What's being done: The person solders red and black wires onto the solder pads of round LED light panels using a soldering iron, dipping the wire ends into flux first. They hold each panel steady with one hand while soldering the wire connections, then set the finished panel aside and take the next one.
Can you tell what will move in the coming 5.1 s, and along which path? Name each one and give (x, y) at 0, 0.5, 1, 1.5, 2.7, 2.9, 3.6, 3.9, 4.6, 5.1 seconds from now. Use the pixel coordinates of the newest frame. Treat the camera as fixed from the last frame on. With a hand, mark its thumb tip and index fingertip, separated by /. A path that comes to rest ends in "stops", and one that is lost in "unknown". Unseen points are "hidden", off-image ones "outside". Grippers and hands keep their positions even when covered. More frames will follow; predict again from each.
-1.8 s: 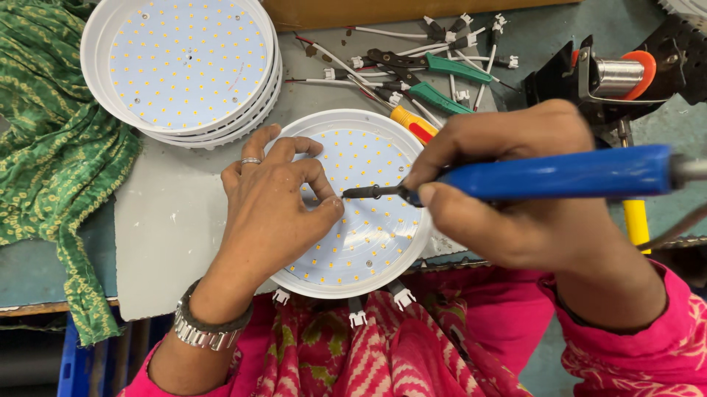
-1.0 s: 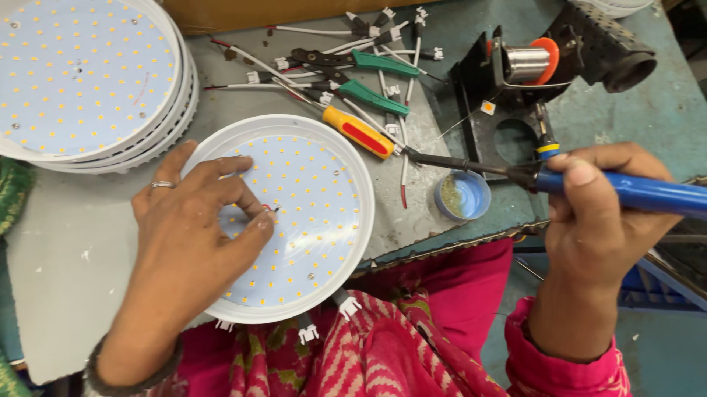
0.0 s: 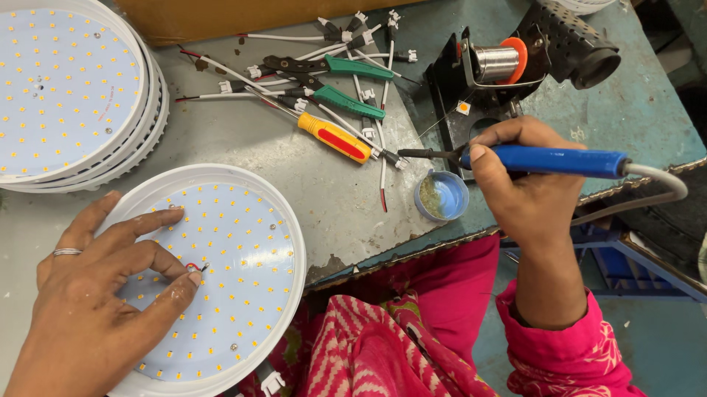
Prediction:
blue soldering iron: (514, 158) (538, 147) (380, 235) (332, 236) (334, 221) (347, 215) (329, 251) (392, 247) (317, 270) (328, 246)
round white LED panel: (197, 278) (198, 282) (225, 287) (221, 285) (220, 284) (219, 284) (224, 285) stops
left hand: (188, 284)/(178, 279) (191, 284)/(184, 277) (202, 286)/(201, 288) (200, 284)/(199, 284) (203, 287)/(195, 294) stops
right hand: (476, 146)/(482, 148) (525, 134)/(527, 135) (387, 238)/(395, 228) (317, 237)/(329, 223) (321, 219)/(334, 211) (350, 205)/(358, 202) (348, 302)/(357, 241) (405, 244)/(412, 221) (293, 280)/(306, 257) (317, 248)/(336, 232)

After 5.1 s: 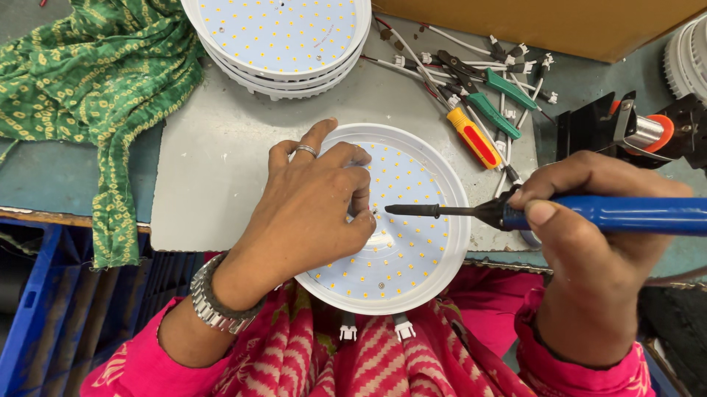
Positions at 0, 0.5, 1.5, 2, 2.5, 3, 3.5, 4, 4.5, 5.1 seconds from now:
blue soldering iron: (536, 214) (544, 220) (560, 192) (484, 198) (466, 197) (455, 212) (458, 211) (458, 208) (457, 211) (561, 261)
round white LED panel: (376, 218) (375, 218) (296, 133) hidden hidden hidden hidden hidden hidden hidden
round white LED panel: hidden hidden (357, 231) (365, 208) (366, 204) (386, 223) (382, 220) (382, 217) (383, 220) (363, 223)
left hand: (360, 214)/(349, 215) (358, 215)/(347, 217) (157, 258)/(134, 221) unknown
right hand: (542, 210)/(534, 207) (578, 214)/(572, 226) (538, 241)/(550, 210) (473, 242)/(487, 208) (455, 232)/(466, 200) (438, 239)/(451, 210) (438, 240)/(453, 212) (440, 240)/(454, 216) (440, 242)/(454, 217) (521, 274)/(543, 250)

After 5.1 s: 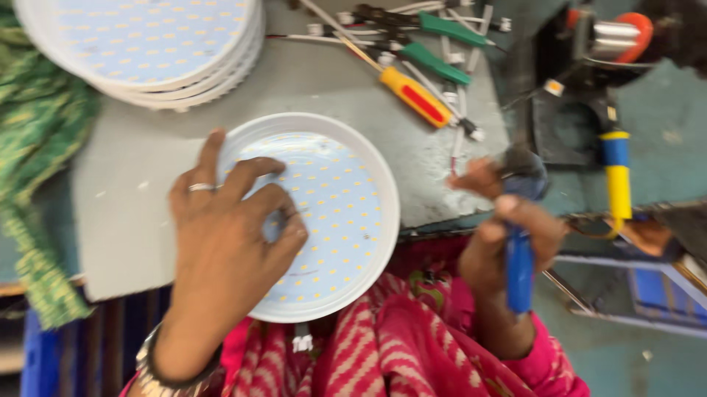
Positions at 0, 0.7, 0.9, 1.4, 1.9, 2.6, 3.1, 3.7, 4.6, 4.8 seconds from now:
blue soldering iron: (521, 210) (604, 161) (473, 165) (389, 151) (381, 163) (528, 136) (593, 164) (565, 222) (441, 224) (438, 229)
small blue flux cup: (511, 175) (502, 181) (400, 204) (358, 199) (357, 202) (450, 159) (517, 161) (512, 163) stops
round white LED panel: (299, 216) (280, 215) (271, 214) (253, 214) (256, 211) (271, 205) (301, 203) (294, 207) (280, 208) (282, 208)
right hand: (480, 233)/(503, 201) (467, 213)/(570, 168) (385, 246)/(443, 184) (342, 235)/(359, 186) (339, 239)/(343, 200) (416, 200)/(505, 151) (488, 189)/(569, 171) (575, 252)/(585, 218) (430, 222)/(443, 203) (430, 233)/(440, 209)

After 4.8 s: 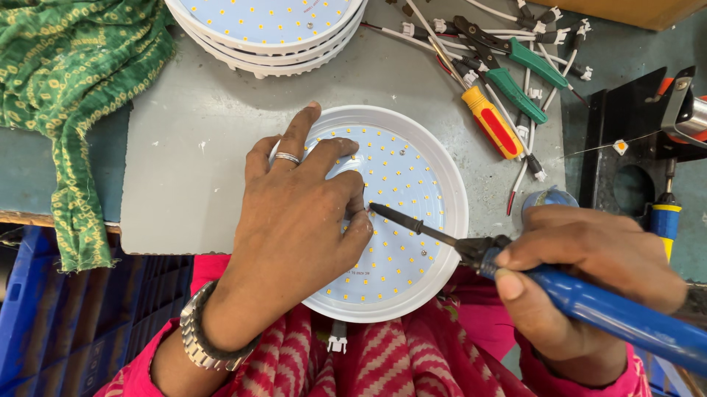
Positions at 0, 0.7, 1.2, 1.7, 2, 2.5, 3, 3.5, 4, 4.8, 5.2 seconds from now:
blue soldering iron: (519, 271) (527, 253) (524, 257) (533, 229) (483, 229) (507, 242) (560, 222) (513, 207) (498, 211) (512, 255) (656, 281)
round white LED panel: (363, 213) (364, 213) (363, 214) (362, 215) (362, 222) (361, 231) (352, 175) (392, 214) (388, 205) (396, 216) (390, 211)
left hand: (354, 212)/(344, 213) (355, 214)/(345, 211) (356, 214)/(344, 214) (356, 218)/(341, 214) (330, 224)/(318, 195) (300, 327)/(292, 297) (284, 126)/(313, 69) (395, 180)/(416, 152) (390, 219)/(393, 207) (397, 235)/(384, 225) (395, 224)/(378, 219)
right hand: (512, 274)/(522, 251) (519, 244)/(532, 229) (517, 249)/(529, 234) (553, 272)/(555, 229) (455, 277)/(482, 238) (481, 289)/(508, 249) (542, 269)/(549, 217) (486, 239)/(504, 202) (466, 251)/(487, 218) (469, 298)/(500, 263) (569, 281)/(636, 274)

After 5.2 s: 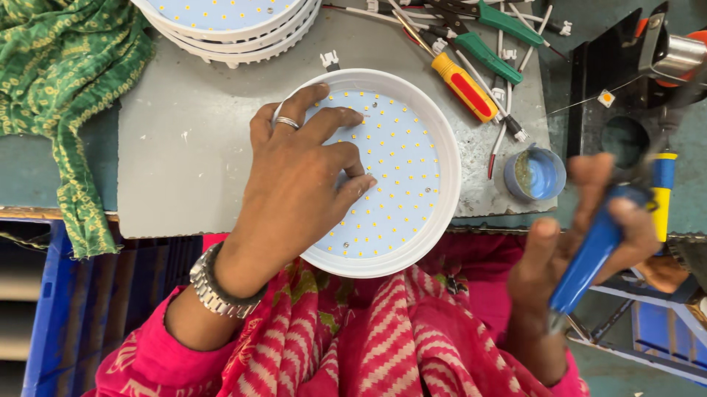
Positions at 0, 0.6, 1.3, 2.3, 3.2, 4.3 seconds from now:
blue soldering iron: (619, 210) (594, 167) (484, 145) (509, 153) (509, 165) (495, 148)
small blue flux cup: (535, 174) (519, 171) (416, 183) (429, 182) (423, 191) (416, 172)
left hand: (367, 184)/(351, 181) (352, 190)/(351, 188) (356, 184)/(355, 179) (359, 183)/(353, 179) (359, 186)/(352, 182) (359, 191)/(350, 183)
right hand: (536, 221)/(602, 206) (492, 189)/(584, 161) (394, 213)/(454, 167) (409, 215)/(473, 166) (410, 225)/(481, 189) (403, 209)/(469, 172)

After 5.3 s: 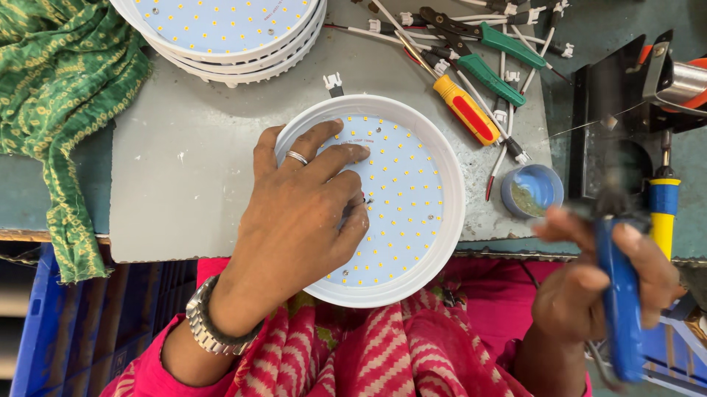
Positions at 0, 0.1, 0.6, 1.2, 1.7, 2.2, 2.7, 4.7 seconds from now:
blue soldering iron: (616, 237) (593, 259) (525, 281) (531, 276) (516, 278) (600, 262) (647, 283) (567, 250)
round white LED panel: (366, 200) (365, 200) (367, 200) (366, 199) (363, 201) (360, 202) (351, 205) hidden
right hand: (585, 270)/(624, 235) (598, 295)/(612, 251) (516, 272)/(530, 263) (516, 270)/(532, 254) (497, 267)/(516, 255) (626, 266)/(637, 257) (678, 286)/(675, 280) (549, 271)/(589, 249)

